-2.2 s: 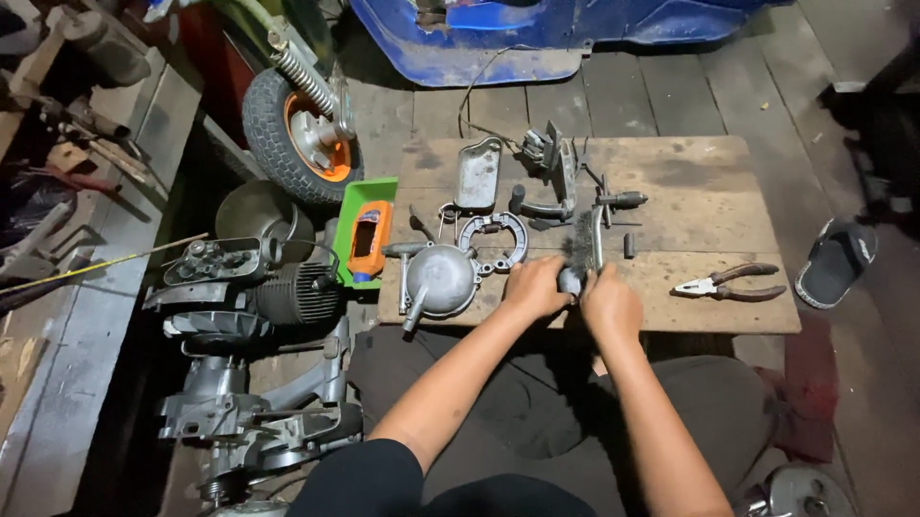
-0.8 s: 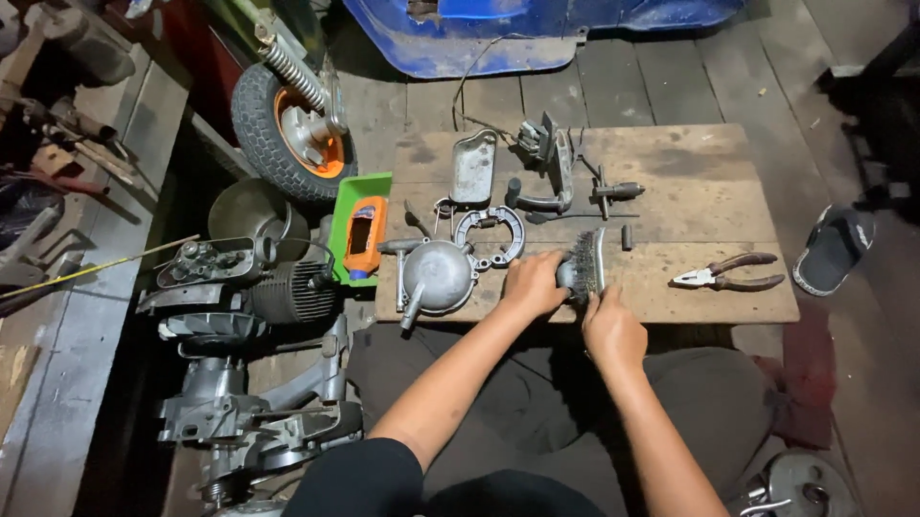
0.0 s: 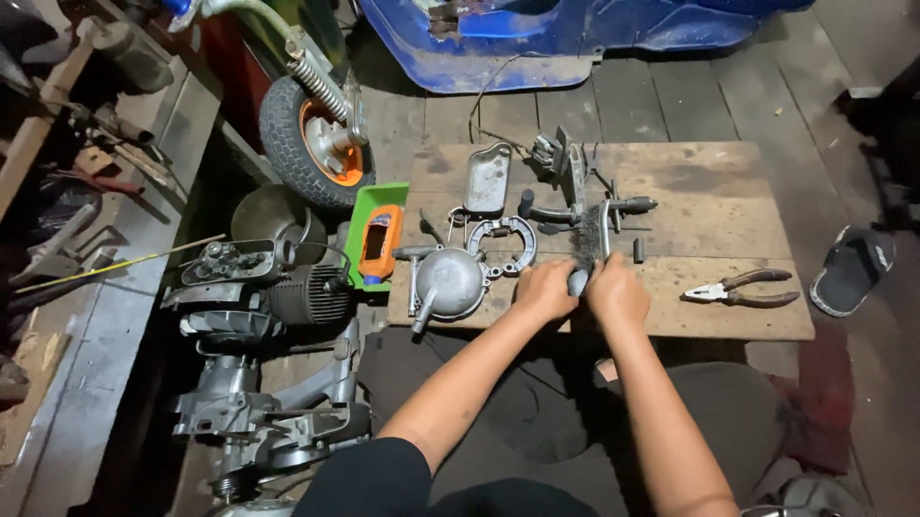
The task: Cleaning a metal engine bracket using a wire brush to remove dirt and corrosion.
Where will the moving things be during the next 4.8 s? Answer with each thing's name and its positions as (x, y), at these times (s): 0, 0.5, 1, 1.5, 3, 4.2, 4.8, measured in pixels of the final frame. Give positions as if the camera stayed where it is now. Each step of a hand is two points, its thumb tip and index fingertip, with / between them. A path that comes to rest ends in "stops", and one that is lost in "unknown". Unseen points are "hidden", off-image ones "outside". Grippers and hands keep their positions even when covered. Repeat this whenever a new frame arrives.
wire brush: (598, 240) (603, 253) (604, 271) (606, 276) (599, 247) (596, 245) (602, 253)
right hand: (600, 265)/(611, 272) (602, 283)/(614, 291) (602, 301)/(615, 310) (605, 309)/(620, 316) (601, 276)/(612, 285) (598, 278)/(610, 285) (604, 288)/(618, 292)

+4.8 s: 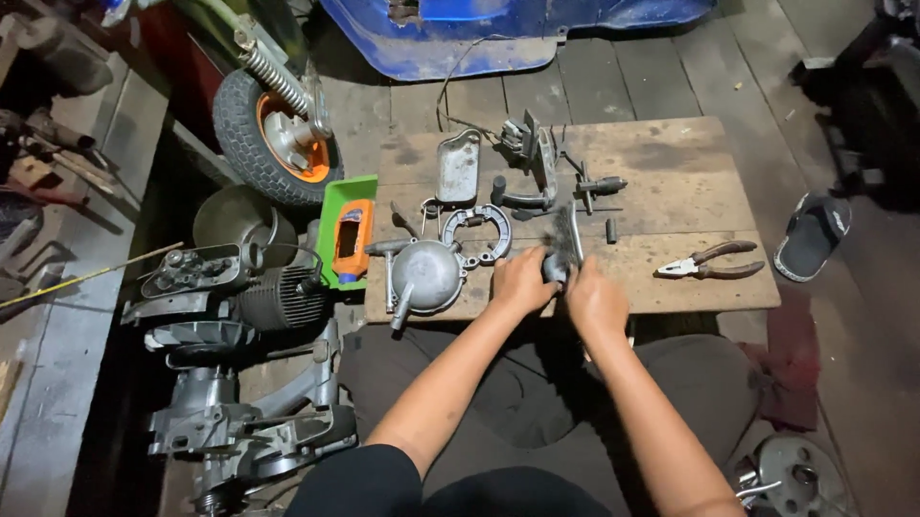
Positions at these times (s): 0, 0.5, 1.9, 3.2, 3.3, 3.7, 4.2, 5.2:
wire brush: (571, 238) (565, 231) (572, 255) (570, 250) (562, 231) (570, 261) (568, 247) (562, 228)
right hand: (575, 273)/(588, 276) (570, 260)/(584, 263) (576, 289)/(589, 296) (572, 283)/(587, 287) (565, 263)/(578, 268) (574, 295)/(587, 302) (571, 283)/(585, 287) (565, 258)/(578, 263)

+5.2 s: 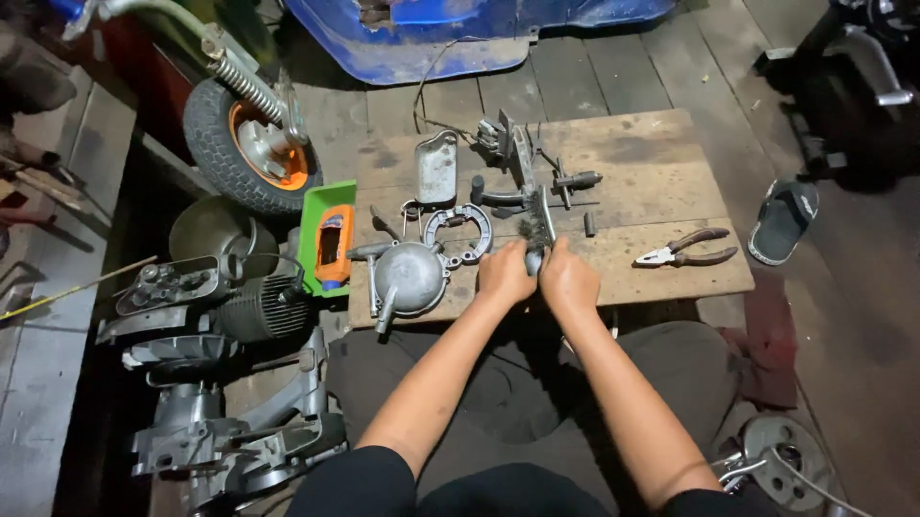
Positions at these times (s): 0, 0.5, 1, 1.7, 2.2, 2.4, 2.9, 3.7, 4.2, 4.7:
wire brush: (543, 223) (550, 231) (560, 242) (550, 228) (560, 244) (551, 228) (552, 226) (553, 245) (554, 230) (567, 247)
right hand: (548, 252)/(561, 256) (553, 261)/(565, 265) (562, 275)/(575, 282) (555, 261)/(568, 266) (562, 273)/(577, 280) (558, 263)/(571, 266) (557, 257)/(570, 261) (559, 278)/(572, 284) (557, 263)/(573, 270) (569, 277)/(582, 281)

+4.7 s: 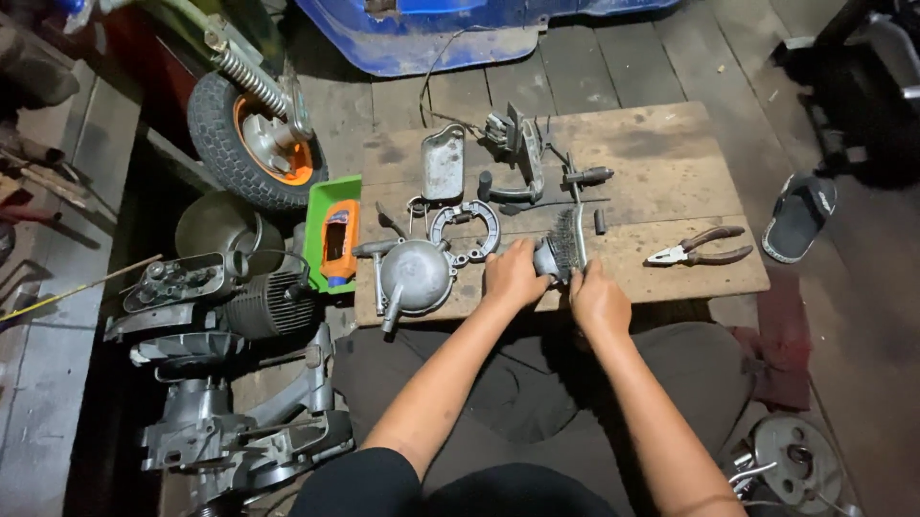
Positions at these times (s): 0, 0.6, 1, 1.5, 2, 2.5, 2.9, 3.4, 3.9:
wire brush: (574, 244) (578, 247) (564, 247) (556, 251) (556, 247) (564, 254) (550, 260) (549, 254) (550, 252)
small metal engine bracket: (545, 258) (541, 256) (537, 259) (531, 260) (532, 256) (530, 257) (520, 256) (523, 261) (532, 271)
left hand: (543, 277)/(533, 254) (539, 277)/(530, 251) (537, 279)/(527, 243) (528, 281)/(521, 247) (528, 288)/(523, 250) (538, 276)/(521, 252) (529, 270)/(508, 254) (530, 279)/(513, 258) (532, 302)/(518, 251)
right hand: (576, 275)/(589, 279) (577, 275)/(589, 281) (567, 279)/(579, 286) (561, 280)/(572, 287) (557, 269)/(566, 273) (549, 278)/(562, 281) (557, 283)/(559, 284) (554, 282)/(562, 288) (559, 284)/(569, 291)

